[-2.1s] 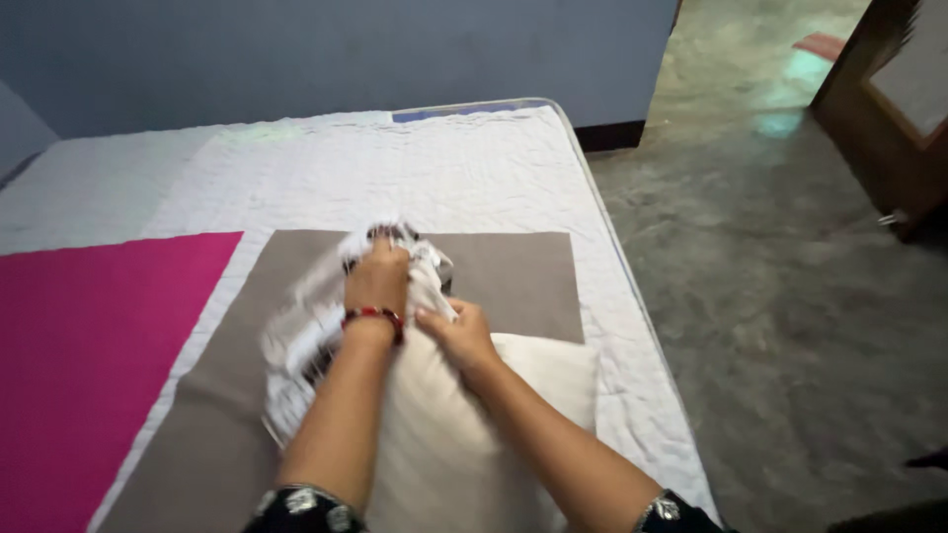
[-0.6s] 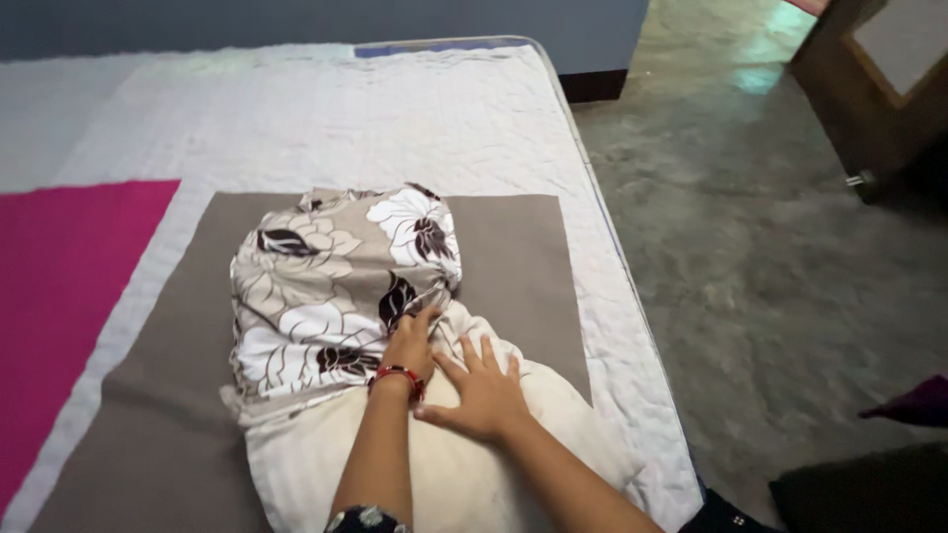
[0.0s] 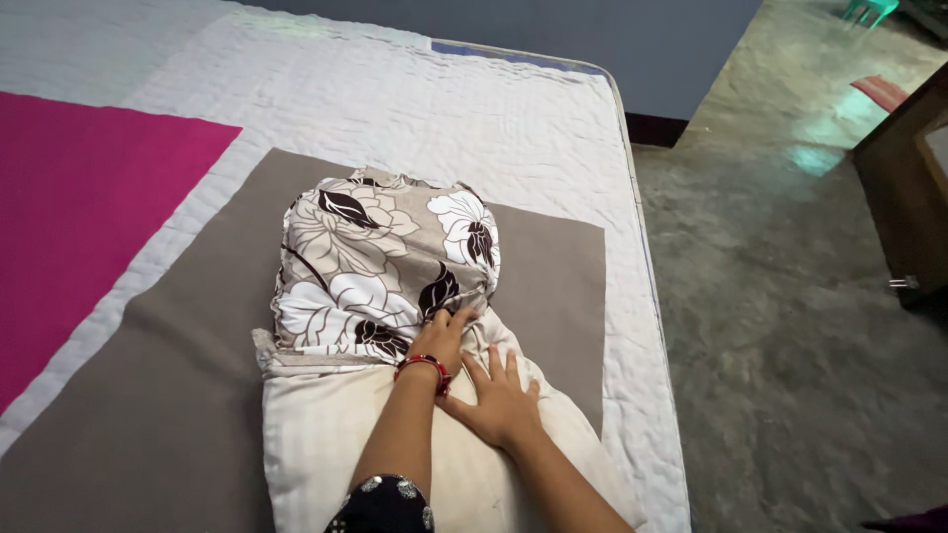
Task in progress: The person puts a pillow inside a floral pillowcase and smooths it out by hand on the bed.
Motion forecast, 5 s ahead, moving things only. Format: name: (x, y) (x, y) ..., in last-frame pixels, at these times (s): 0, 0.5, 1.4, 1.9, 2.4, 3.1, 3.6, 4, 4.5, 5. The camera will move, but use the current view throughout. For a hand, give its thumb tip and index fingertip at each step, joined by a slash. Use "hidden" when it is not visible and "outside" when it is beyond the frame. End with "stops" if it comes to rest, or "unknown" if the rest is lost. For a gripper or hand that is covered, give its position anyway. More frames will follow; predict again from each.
cream pillow: (422, 437) (428, 437) (419, 407) (427, 414) (411, 420) (437, 392) (478, 392) (524, 378) (498, 390) (512, 364)
floral pillowcase: (385, 269) (384, 272) (386, 262) (415, 268) (408, 273) (410, 220) (404, 239) (391, 264) stops
left hand: (457, 349)/(473, 314) (458, 343)/(472, 317) (498, 299)/(508, 291) (314, 341)/(325, 333) (286, 362)/(283, 355) (306, 327)/(307, 324) (342, 337)/(335, 339) (408, 426)/(397, 418) (402, 348)/(415, 331) (448, 352)/(427, 309)
right hand: (435, 406)/(467, 352) (441, 408)/(470, 353) (457, 336)/(464, 317) (481, 339)/(490, 339) (456, 358)/(479, 346) (503, 299)/(508, 291) (372, 428)/(404, 344) (409, 392)/(415, 353) (500, 337)/(536, 293) (519, 305)/(565, 280)

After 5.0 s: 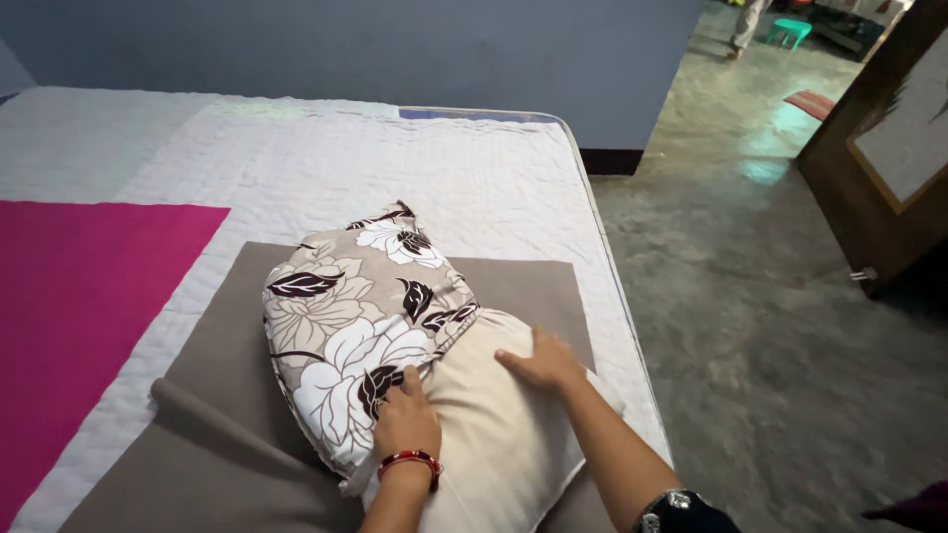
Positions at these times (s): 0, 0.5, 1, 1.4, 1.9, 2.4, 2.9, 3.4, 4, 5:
cream pillow: (496, 415) (446, 432) (452, 460) (396, 498) (439, 502) (438, 507) (434, 522) stops
floral pillowcase: (363, 326) (347, 321) (341, 329) (375, 346) (376, 351) (374, 347) (373, 346) (376, 346) (374, 352) (367, 354)
left hand: (431, 410)/(405, 369) (373, 351)/(380, 341) (417, 300)/(424, 302) (492, 410)/(493, 413) (310, 479)/(317, 463) (329, 447)/(329, 397) (345, 441)/(331, 399) (341, 442)/(335, 399) (344, 444)/(334, 403) (313, 474)/(278, 433)
right hand: (496, 354)/(539, 324) (440, 356)/(452, 362) (418, 383)/(418, 353) (460, 411)/(462, 416) (455, 416)/(454, 381) (439, 438)/(477, 423) (443, 427)/(494, 447) (448, 430)/(488, 425) (457, 432)/(485, 424) (462, 430)/(491, 418)

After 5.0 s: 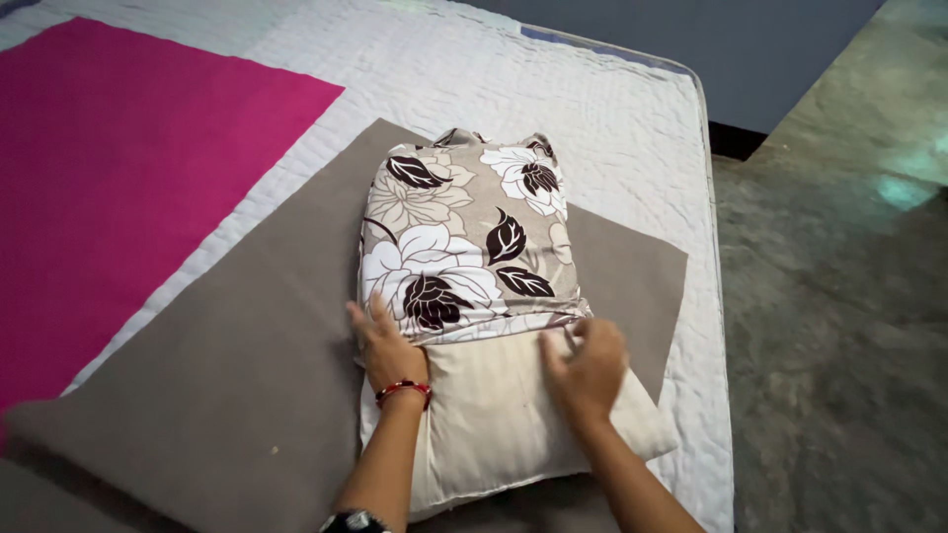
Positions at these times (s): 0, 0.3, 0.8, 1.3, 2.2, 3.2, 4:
cream pillow: (504, 407) (518, 399) (545, 403) (557, 393) (531, 409) (443, 421) (517, 369)
floral pillowcase: (470, 244) (467, 236) (476, 244) (467, 253) (468, 248) (438, 243) (509, 151)
left hand: (397, 336)/(376, 293) (377, 323)/(373, 307) (435, 355)/(442, 339) (394, 387)/(394, 368) (516, 331)/(529, 316) (531, 322)/(536, 302) (453, 242)/(443, 234)
right hand: (543, 335)/(574, 333) (396, 422)/(414, 351) (436, 368)/(454, 342) (421, 372)/(440, 357) (579, 332)/(589, 349) (517, 328)/(528, 323) (475, 274)/(498, 245)

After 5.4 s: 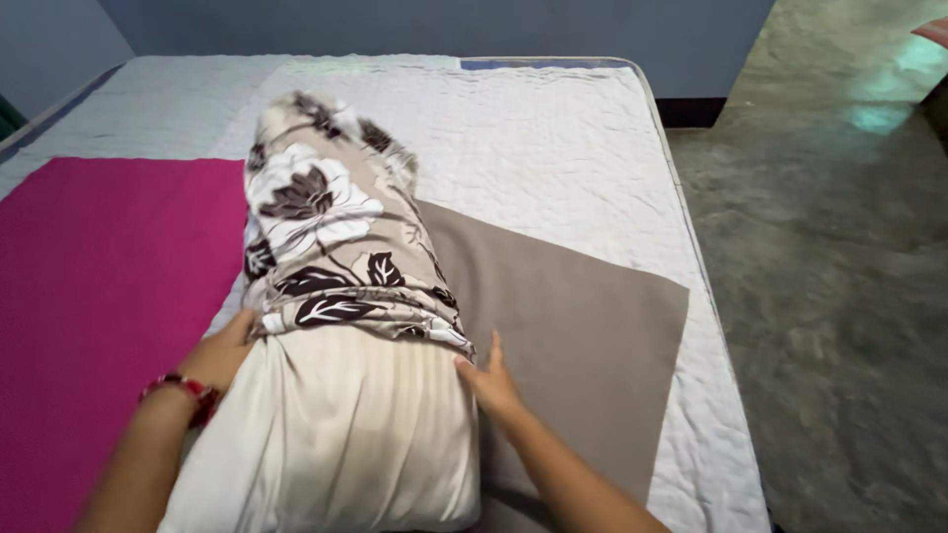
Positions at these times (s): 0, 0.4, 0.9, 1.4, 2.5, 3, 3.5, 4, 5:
cream pillow: (348, 429) (357, 430) (448, 352) (529, 387) (519, 430) (484, 454) (389, 478) (448, 462) (466, 385)
floral pillowcase: (344, 230) (332, 243) (366, 242) (395, 282) (392, 312) (362, 318) (397, 325) (390, 311) (429, 218)
left hand: (276, 337)/(263, 323) (256, 349)/(252, 326) (318, 316)/(302, 316) (383, 391)/(377, 363) (447, 419)/(455, 391) (485, 339)/(488, 343) (534, 424)/(537, 397) (334, 408)/(338, 398) (355, 340)/(355, 337)
right hand: (454, 357)/(500, 328) (447, 341)/(453, 333) (501, 235)/(503, 232) (424, 472)/(437, 385) (537, 357)/(556, 333) (493, 391)/(506, 375) (499, 390)/(492, 390) (514, 395)/(512, 394) (545, 315)/(552, 303)

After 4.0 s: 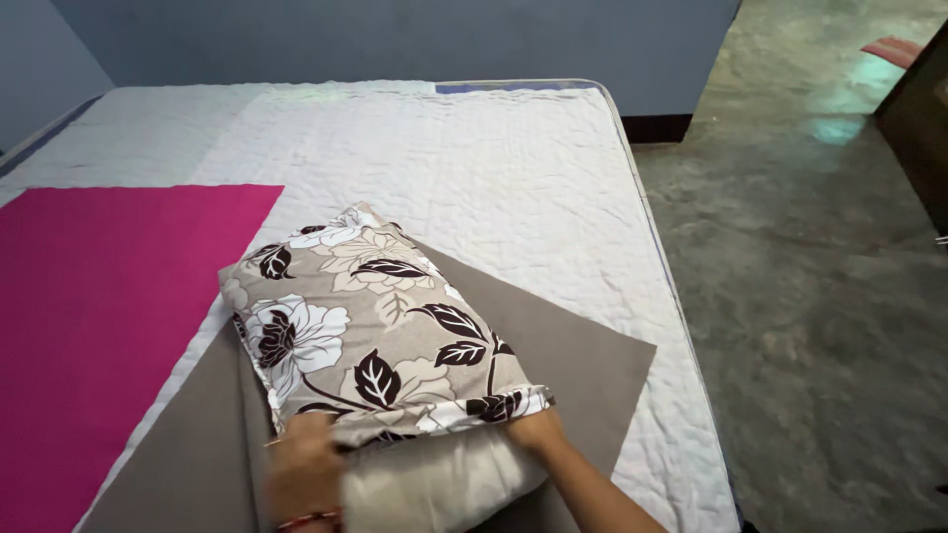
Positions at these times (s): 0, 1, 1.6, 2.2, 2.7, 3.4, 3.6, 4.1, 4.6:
cream pillow: (437, 481) (451, 402) (497, 406) (531, 392) (584, 379) (598, 362) (539, 390) (395, 457) (395, 479)
floral pillowcase: (370, 333) (404, 238) (421, 277) (418, 295) (423, 319) (423, 328) (428, 320) (357, 312) (357, 343)
left hand: (318, 436)/(322, 425) (337, 364)/(337, 361) (385, 374)/(374, 350) (406, 441)/(393, 440) (482, 451)/(468, 443) (482, 465)/(469, 423) (493, 463)/(473, 431) (302, 435)/(283, 406) (466, 376)/(475, 347)
right hand: (499, 408)/(498, 407) (523, 327)/(530, 315) (405, 498)/(391, 403) (455, 407)/(440, 375) (460, 406)/(461, 376) (519, 450)/(513, 400) (588, 366)/(606, 332) (438, 431)/(477, 391) (461, 429)/(477, 410)

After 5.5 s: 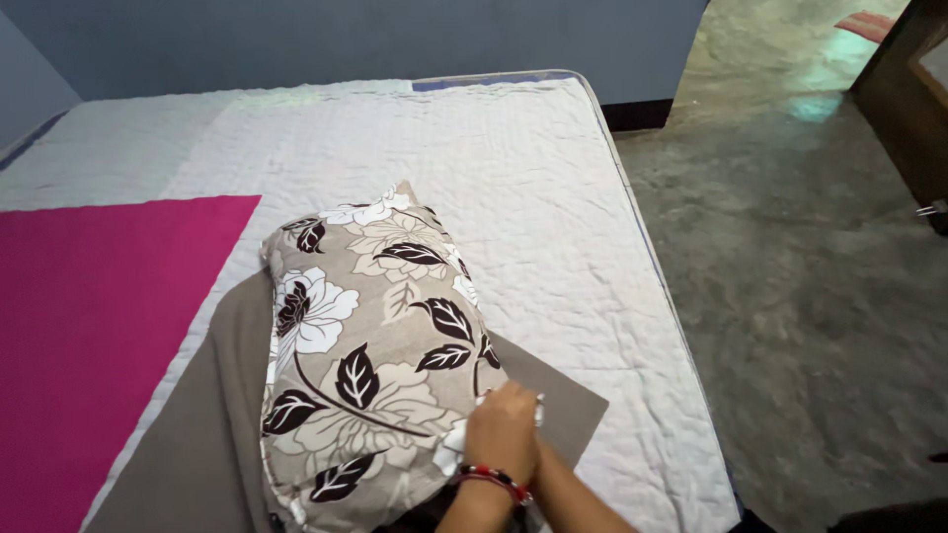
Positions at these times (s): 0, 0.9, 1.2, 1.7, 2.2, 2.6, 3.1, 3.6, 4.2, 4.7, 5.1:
floral pillowcase: (382, 363) (394, 367) (401, 373) (381, 306) (444, 327) (408, 362) (405, 351) (401, 352) (414, 369) (412, 382) (402, 381)
left hand: (523, 419)/(528, 408) (511, 511)/(502, 490) (507, 502)/(477, 483) (482, 423)/(472, 419) (345, 303)/(284, 296) (311, 280)/(255, 295) (385, 316)/(365, 313) (351, 325)/(350, 313) (380, 350)/(373, 367) (362, 323)/(363, 328) (354, 335)/(356, 337)
right hand: (485, 416)/(484, 412) (521, 371)/(523, 381) (475, 358)/(474, 354) (402, 277)/(411, 237) (418, 288)/(407, 247) (388, 408)/(384, 357) (447, 282)/(452, 252) (428, 293)/(429, 289) (433, 357)/(435, 350) (442, 318)/(437, 278) (418, 310)/(420, 304)

